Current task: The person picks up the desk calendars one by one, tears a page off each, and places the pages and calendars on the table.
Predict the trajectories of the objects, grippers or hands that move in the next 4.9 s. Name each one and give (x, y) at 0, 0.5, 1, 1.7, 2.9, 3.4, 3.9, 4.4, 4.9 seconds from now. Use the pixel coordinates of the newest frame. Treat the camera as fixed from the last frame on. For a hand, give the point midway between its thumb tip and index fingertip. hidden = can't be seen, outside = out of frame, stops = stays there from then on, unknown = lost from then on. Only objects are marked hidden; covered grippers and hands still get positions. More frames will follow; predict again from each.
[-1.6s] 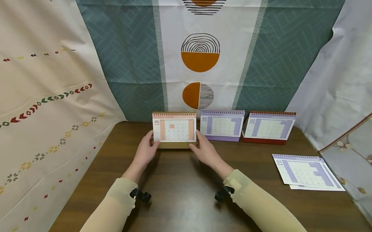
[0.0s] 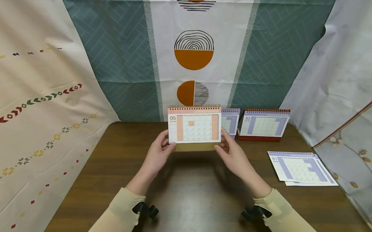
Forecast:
peach desk calendar with tan base: (195, 128) (201, 127) (200, 127) (200, 128) (202, 129) (203, 131) stops
peach May calendar page: (195, 125) (201, 124) (200, 123) (200, 124) (202, 125) (203, 127) stops
left hand: (173, 137) (179, 136) (179, 136) (180, 137) (182, 139) (184, 141) (186, 141) stops
right hand: (217, 138) (222, 137) (222, 135) stops

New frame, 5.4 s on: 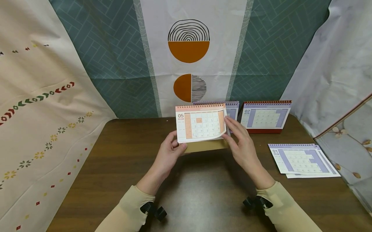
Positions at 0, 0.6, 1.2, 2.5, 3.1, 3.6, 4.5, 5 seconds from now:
peach desk calendar with tan base: (202, 128) (201, 127) (204, 129) (204, 132) stops
peach May calendar page: (201, 124) (201, 123) (203, 123) (204, 117) (203, 116) (204, 119) (212, 112) (220, 109)
right hand: (222, 128) (222, 127) (222, 133) (209, 127) (195, 124) (200, 127) (219, 106) (229, 98)

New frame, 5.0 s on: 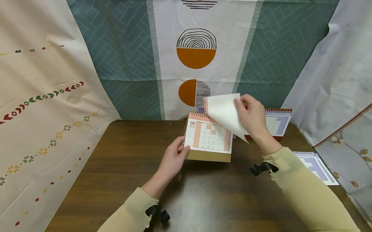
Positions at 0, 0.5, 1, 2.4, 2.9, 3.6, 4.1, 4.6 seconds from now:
peach desk calendar with tan base: (209, 138) (212, 140) (211, 142) (221, 143) (222, 144) (201, 142) stops
peach May calendar page: (225, 113) (243, 112) (270, 108) (281, 110) (284, 111) (305, 119) (311, 130) (313, 137)
left hand: (189, 143) (190, 144) (186, 146) (194, 148) (195, 148) (176, 147) stops
right hand: (234, 103) (257, 96) (289, 93) (299, 98) (301, 99) (326, 105) (324, 117) (315, 125)

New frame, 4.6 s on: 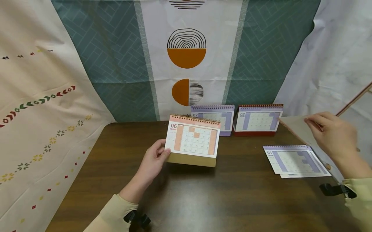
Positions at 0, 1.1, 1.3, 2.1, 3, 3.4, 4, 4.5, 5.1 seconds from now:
peach desk calendar with tan base: (192, 140) (191, 139) (191, 139) (189, 138) (185, 138) (183, 138) (180, 137) (177, 138) (171, 138)
peach May calendar page: (302, 131) (288, 153) (289, 156) (295, 160) stops
left hand: (169, 147) (168, 145) (167, 145) (166, 145) (162, 146) (161, 146) (158, 145) (154, 146) (149, 147)
right hand: (305, 119) (281, 154) (280, 161) (272, 167) (222, 151) (209, 149) (201, 149) (196, 148) (191, 148)

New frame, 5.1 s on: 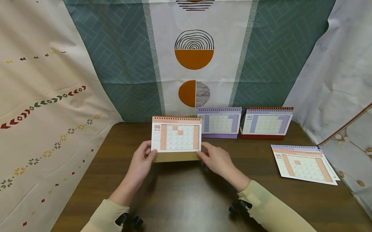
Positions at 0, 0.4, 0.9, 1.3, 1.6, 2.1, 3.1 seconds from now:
peach desk calendar with tan base: (177, 139) (174, 138) (173, 136) (172, 134) (172, 133) (171, 132) hidden
left hand: (155, 147) (152, 146) (151, 143) (152, 141) stops
right hand: (196, 150) (194, 148) (191, 146) (190, 144) (191, 143) (190, 140) unknown

